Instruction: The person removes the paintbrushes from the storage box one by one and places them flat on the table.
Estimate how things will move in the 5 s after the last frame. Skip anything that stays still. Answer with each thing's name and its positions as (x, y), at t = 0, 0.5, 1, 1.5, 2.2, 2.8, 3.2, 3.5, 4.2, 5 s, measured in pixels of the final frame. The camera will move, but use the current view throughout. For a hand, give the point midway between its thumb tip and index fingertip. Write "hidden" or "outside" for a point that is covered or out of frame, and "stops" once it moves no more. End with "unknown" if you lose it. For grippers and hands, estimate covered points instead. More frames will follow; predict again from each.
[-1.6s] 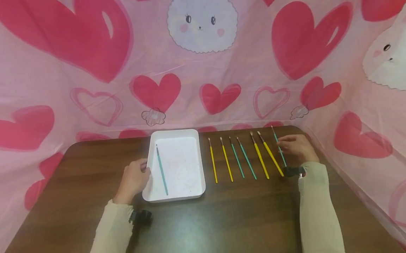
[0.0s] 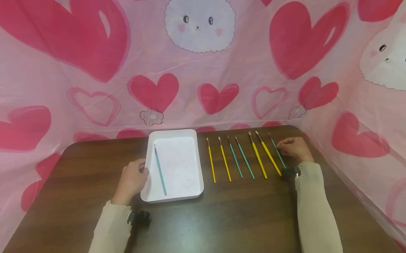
teal paintbrush with pale bristles: (160, 169) (160, 169) (160, 169) (160, 169) (160, 169) (160, 169) (160, 169) (161, 169) (169, 159) (195, 153)
right hand: (280, 146) (268, 140) (245, 141) (216, 146) (182, 151) (162, 164) (157, 163) (158, 163) (165, 157) (192, 150)

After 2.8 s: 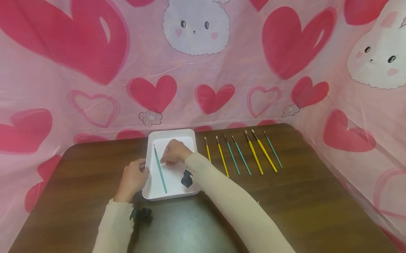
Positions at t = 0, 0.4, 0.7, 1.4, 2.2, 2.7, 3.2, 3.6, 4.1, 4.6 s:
teal paintbrush with pale bristles: (160, 168) (160, 168) (160, 168) (169, 158) (194, 152) (206, 149) (219, 147) (229, 147) (234, 143) (243, 142)
right hand: (162, 162) (157, 162) (157, 162) (165, 156) (190, 149) (203, 148) (217, 144) (227, 142) (233, 140) (242, 140)

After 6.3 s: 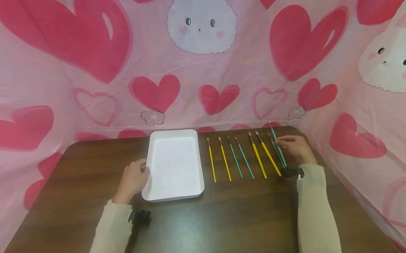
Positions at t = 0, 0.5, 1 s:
teal paintbrush with pale bristles: (278, 144) (283, 146) (286, 149)
right hand: (277, 141) (284, 143) (288, 147)

